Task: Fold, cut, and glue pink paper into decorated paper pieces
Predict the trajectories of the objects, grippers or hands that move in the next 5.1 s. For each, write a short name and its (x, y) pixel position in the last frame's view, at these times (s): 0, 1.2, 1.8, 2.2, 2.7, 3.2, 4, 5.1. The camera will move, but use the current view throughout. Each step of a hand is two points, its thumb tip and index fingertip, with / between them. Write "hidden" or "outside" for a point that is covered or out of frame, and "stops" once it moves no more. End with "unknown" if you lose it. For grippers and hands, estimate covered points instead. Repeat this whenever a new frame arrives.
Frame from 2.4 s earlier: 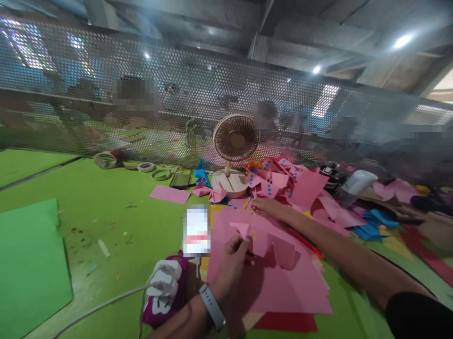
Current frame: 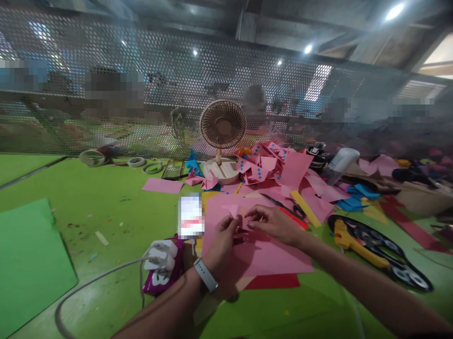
folded pink paper piece with yellow dots: (239, 215) (249, 216) (251, 207) stops
left hand: (243, 215)/(241, 223) (247, 218)/(241, 222) (249, 218)/(244, 218) (249, 219)/(244, 219) (249, 221)/(246, 221) (253, 218)/(251, 231) (248, 220)/(250, 224) (250, 218)/(247, 226)
right hand: (250, 225)/(246, 219) (256, 213)/(256, 217) (258, 207)/(259, 213) stops

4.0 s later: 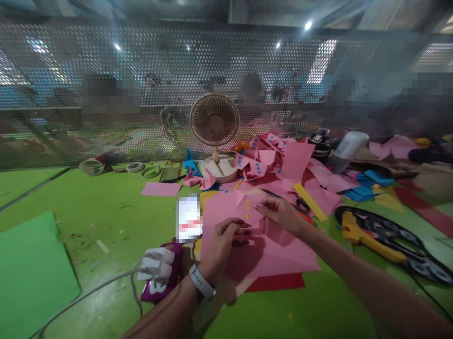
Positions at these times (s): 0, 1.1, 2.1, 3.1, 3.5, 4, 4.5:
right hand: (257, 208)/(259, 213) (257, 209)/(258, 214) (259, 210)/(259, 208) (253, 221)/(256, 222) (252, 220)/(256, 220) (253, 223)/(252, 222) (252, 223)/(252, 223)

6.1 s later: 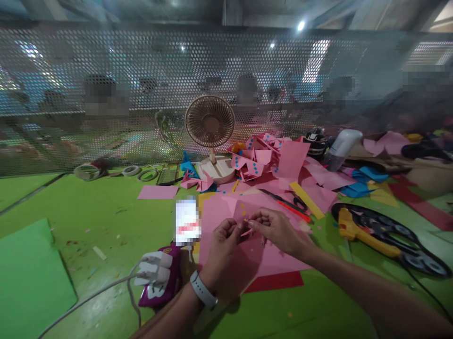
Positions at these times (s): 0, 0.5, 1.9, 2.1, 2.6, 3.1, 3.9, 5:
left hand: (249, 223)/(243, 228) (250, 225)/(243, 229) (246, 223)/(241, 229) (247, 223)/(242, 228) (248, 225)/(241, 229) (246, 223)/(241, 229) (248, 224)/(248, 229) (240, 220)/(243, 222)
right hand: (250, 223)/(249, 224) (251, 221)/(252, 224) (252, 218)/(251, 222) (250, 220)/(252, 220) (250, 222)/(252, 222) (258, 205)/(258, 203) (255, 210)/(256, 218) (258, 206)/(259, 214)

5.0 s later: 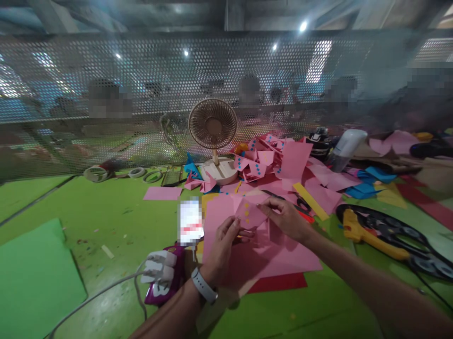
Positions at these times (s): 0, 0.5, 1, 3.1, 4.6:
yellow hot glue gun: (359, 233) (359, 233) (359, 233) (291, 211) (291, 228)
folded pink paper piece with yellow dots: (249, 211) (250, 206) (237, 204) (247, 221) (242, 225)
left hand: (242, 221)/(245, 222) (234, 217)/(247, 225) (244, 223)/(246, 217) (253, 232)/(253, 233) (257, 234)/(258, 233)
right hand: (260, 207)/(261, 214) (262, 203)/(262, 209) (261, 208)/(260, 211) (283, 225)/(280, 223) (295, 245)/(277, 246)

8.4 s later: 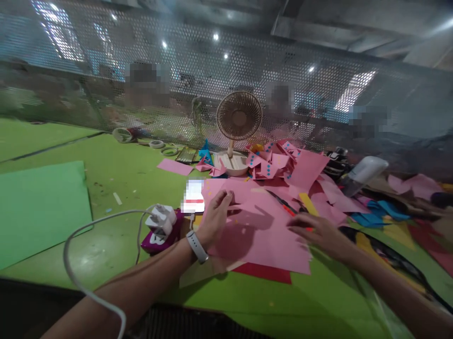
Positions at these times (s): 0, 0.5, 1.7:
left hand: (234, 193)/(234, 200) (233, 194)/(232, 202) (246, 206)/(244, 199)
right hand: (292, 227)/(288, 228) (245, 220)/(237, 223) (253, 197)/(252, 198)

